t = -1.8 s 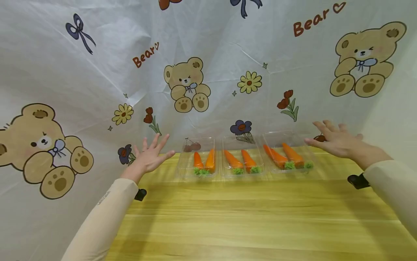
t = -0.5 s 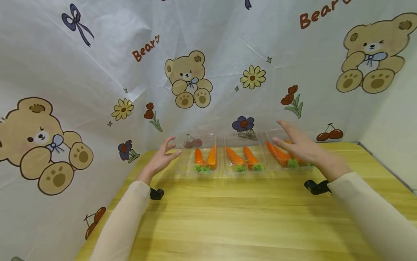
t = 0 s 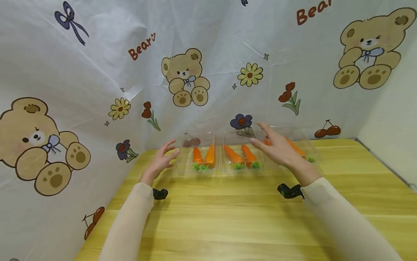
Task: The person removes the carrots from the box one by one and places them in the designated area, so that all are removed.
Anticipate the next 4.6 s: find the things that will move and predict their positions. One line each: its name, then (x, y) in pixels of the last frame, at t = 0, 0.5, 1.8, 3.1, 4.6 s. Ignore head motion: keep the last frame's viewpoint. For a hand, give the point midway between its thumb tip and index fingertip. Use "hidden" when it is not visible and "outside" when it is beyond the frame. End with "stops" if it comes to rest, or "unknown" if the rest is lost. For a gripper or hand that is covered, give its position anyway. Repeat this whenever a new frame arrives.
clear plastic clamshell box: (198, 154) (198, 154) (197, 156) (192, 161) (186, 165)
light orange toy carrot: (210, 155) (210, 155) (208, 156) (202, 158) (196, 161)
dark orange toy carrot: (197, 157) (197, 157) (196, 159) (190, 165) (184, 170)
left hand: (179, 146) (181, 147) (179, 156) (176, 164) (166, 168)
right hand: (258, 131) (243, 135) (222, 153) (200, 185) (201, 182)

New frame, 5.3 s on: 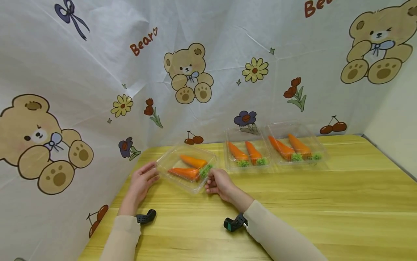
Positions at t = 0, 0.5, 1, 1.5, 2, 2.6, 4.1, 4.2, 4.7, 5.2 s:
clear plastic clamshell box: (187, 167) (183, 166) (181, 165) (181, 166) (182, 165) (182, 164) (182, 164) (182, 164) (181, 163) (180, 160)
light orange toy carrot: (194, 162) (188, 160) stops
left hand: (158, 166) (156, 167) (154, 170) (153, 175) (154, 176) (154, 174) (154, 174) (154, 174) (153, 173) (155, 177)
right hand: (211, 177) (207, 172) (211, 168) (203, 179) (206, 183) (205, 181) (205, 177) (205, 177) (206, 168) (205, 152)

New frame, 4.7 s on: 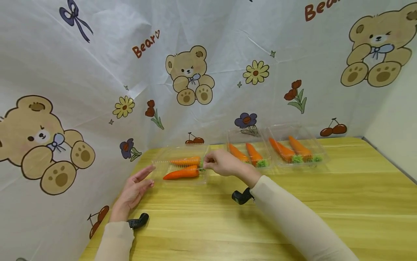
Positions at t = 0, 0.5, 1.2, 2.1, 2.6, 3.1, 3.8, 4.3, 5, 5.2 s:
clear plastic clamshell box: (182, 164) (181, 161) (183, 156) (187, 153) stops
right hand: (207, 169) (206, 153) (209, 126) (213, 127) (212, 131) (208, 128) (190, 150) (190, 156) (191, 161) (191, 162)

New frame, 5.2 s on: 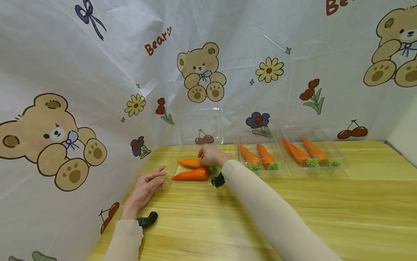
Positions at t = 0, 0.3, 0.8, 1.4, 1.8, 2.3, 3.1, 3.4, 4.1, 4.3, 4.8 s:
light orange toy carrot: (195, 164) (195, 164) (194, 160) (194, 147) (200, 146) (213, 147) (243, 148) (257, 149) (299, 152) (312, 151) (351, 150)
right hand: (200, 162) (201, 163) (199, 160) (200, 148) (207, 149) (220, 151) (250, 153) (265, 154) (306, 158) (320, 157) (358, 153)

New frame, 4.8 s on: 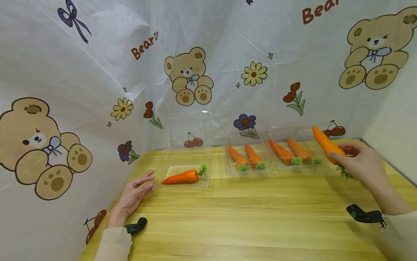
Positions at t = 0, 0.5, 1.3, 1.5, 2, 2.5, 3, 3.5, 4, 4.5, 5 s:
light orange toy carrot: (330, 147) (337, 153) (335, 164) stops
right hand: (336, 151) (347, 157) (345, 166) (344, 167) (344, 167) (346, 159) (341, 151) (324, 147) (300, 145) (275, 143) (251, 146)

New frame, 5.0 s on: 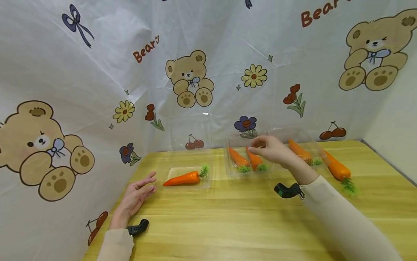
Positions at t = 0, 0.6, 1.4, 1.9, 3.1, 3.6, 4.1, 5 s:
dark orange toy carrot: (184, 179) (184, 179) (184, 179) (184, 179) (184, 179) (183, 180) (181, 176) (182, 162)
right hand: (252, 148) (230, 153) (210, 154) (198, 161) (189, 174) (189, 179) (187, 177) (189, 166)

